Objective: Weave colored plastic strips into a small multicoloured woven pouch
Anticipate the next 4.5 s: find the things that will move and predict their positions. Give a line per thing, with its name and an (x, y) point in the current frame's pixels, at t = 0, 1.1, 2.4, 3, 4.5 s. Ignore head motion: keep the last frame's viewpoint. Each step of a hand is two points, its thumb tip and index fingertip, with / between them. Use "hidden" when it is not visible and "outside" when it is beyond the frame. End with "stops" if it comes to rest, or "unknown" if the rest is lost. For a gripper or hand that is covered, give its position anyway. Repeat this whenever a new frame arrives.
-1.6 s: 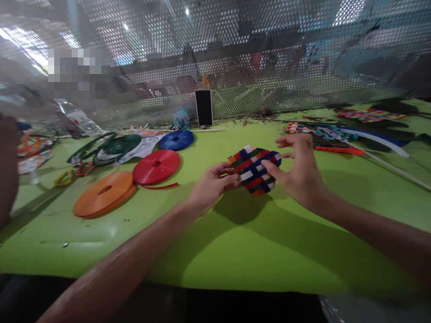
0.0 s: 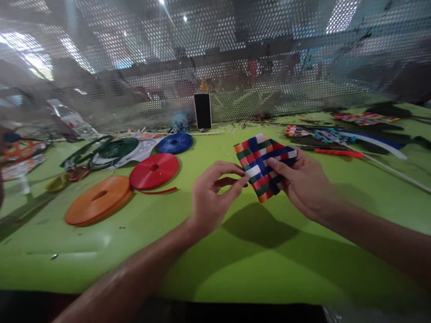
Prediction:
multicoloured woven pouch: (264, 166) (260, 168) (255, 170) (254, 171) (247, 175)
left hand: (247, 179)/(246, 174) (239, 171)/(238, 175) (235, 169)/(235, 171) (231, 167)/(234, 168) (234, 164)/(235, 168)
right hand: (265, 158)/(268, 156) (263, 162)/(268, 156) (256, 171)/(259, 163) (255, 171)/(256, 166) (262, 160)/(249, 171)

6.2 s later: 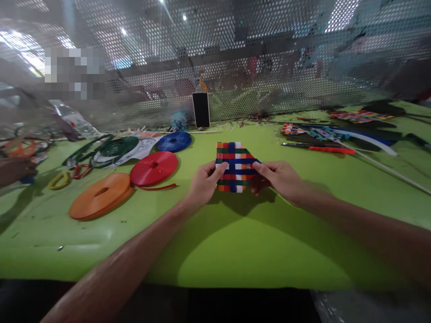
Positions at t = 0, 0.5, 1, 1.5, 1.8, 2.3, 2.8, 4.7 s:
multicoloured woven pouch: (236, 167) (237, 166) (237, 165) (236, 165) (236, 165) (236, 167) (229, 183) (246, 196)
left hand: (230, 161)/(232, 167) (233, 166)/(235, 165) (234, 168)/(235, 163) (233, 168)/(234, 163) (233, 170)/(234, 163) (235, 170)/(233, 164) (240, 177)/(234, 170) (257, 205)/(266, 183)
right hand: (249, 163)/(249, 180) (251, 162)/(249, 175) (252, 161)/(252, 174) (251, 161)/(249, 169) (250, 162)/(248, 169) (251, 162)/(252, 170) (244, 180)/(243, 177) (335, 126)/(337, 125)

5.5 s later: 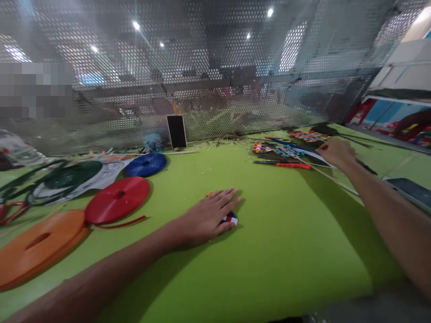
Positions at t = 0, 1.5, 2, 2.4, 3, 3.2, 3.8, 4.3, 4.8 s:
multicoloured woven pouch: (225, 214) (217, 213) (214, 211) (208, 217) (210, 220) (212, 220) (219, 212) stops
white plastic strip: (314, 154) (241, 189) (239, 208) (233, 201) (232, 203) (237, 202) (241, 196) (241, 194) (246, 198)
left hand: (237, 226)/(244, 198) (200, 223)/(221, 222) (205, 225)/(217, 216) (203, 225)/(211, 222) (206, 240)/(214, 229) (205, 239)/(214, 237) (191, 228)/(215, 228) (203, 230)/(215, 225) (206, 240)/(214, 229)
right hand: (314, 147)/(318, 144) (244, 189)/(245, 191) (245, 209)/(248, 216) (240, 207)/(232, 201) (238, 207)/(229, 205) (239, 205)/(230, 201) (240, 203)/(232, 199) (242, 199)/(231, 193) (241, 203)/(235, 200)

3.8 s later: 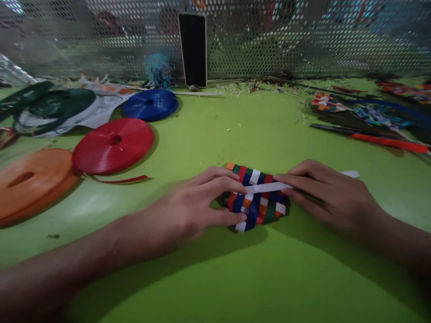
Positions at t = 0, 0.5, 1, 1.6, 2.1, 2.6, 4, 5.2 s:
multicoloured woven pouch: (255, 197) (255, 197) (255, 198) (253, 195) (255, 195) (255, 195) (262, 198) (266, 202)
white plastic strip: (300, 183) (301, 181) (308, 188) (318, 196) (313, 203) (312, 211) (315, 210) (303, 200)
left hand: (210, 208)/(246, 219) (227, 215)/(246, 214) (230, 228)/(244, 218) (235, 223)/(247, 216) (239, 223)/(252, 214) (236, 219)/(240, 220) (238, 223)/(245, 221) (242, 226)/(247, 223)
right hand: (289, 190)/(275, 181) (296, 185)/(279, 172) (292, 191)/(281, 184) (305, 199)/(284, 192) (300, 207)/(277, 204) (301, 218)/(281, 215) (294, 229)/(270, 220) (296, 215)/(266, 220)

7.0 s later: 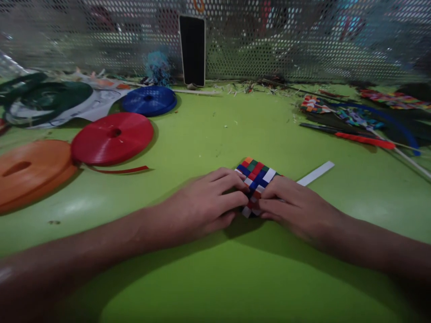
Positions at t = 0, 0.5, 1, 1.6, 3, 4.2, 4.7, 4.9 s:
multicoloured woven pouch: (257, 186) (256, 187) (258, 188) (249, 189) (251, 186) (246, 173) (238, 165) (236, 166)
white plastic strip: (296, 184) (299, 183) (306, 176) (314, 179) (308, 184) (310, 182) (317, 186) (318, 188)
left hand: (236, 208)/(245, 209) (237, 208)/(243, 209) (239, 210)/(241, 209) (232, 205)/(240, 201) (241, 188)/(243, 175) (246, 196)/(242, 169) (233, 181)/(229, 157) (231, 184)/(225, 153)
right hand: (257, 202)/(260, 213) (266, 208)/(256, 208) (270, 192)/(261, 188) (275, 186)/(266, 179) (270, 200)/(258, 193) (276, 196)/(263, 187) (275, 192)/(265, 182) (276, 192)/(266, 183)

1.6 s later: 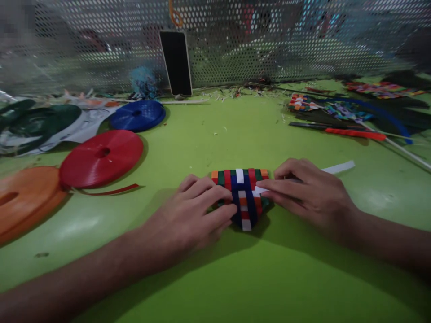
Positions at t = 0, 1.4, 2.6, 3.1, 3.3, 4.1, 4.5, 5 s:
multicoloured woven pouch: (242, 196) (242, 193) (236, 180) (227, 173) (226, 174) (230, 172) (233, 174) (235, 177)
white plastic strip: (305, 179) (299, 187) (301, 185) (308, 188) (309, 190) (302, 197) (303, 200) (298, 201)
left hand: (226, 214)/(234, 209) (231, 197)/(233, 182) (237, 206)/(232, 176) (224, 190)/(219, 165) (221, 194)/(214, 162) (234, 199)/(219, 167) (237, 196)/(222, 164) (236, 199)/(226, 166)
right hand: (268, 190)/(258, 184) (262, 207)/(250, 199) (268, 201)/(254, 193) (267, 198)/(256, 188) (268, 198)/(257, 188) (262, 203)/(256, 206) (270, 204)/(254, 206) (263, 208)/(255, 206)

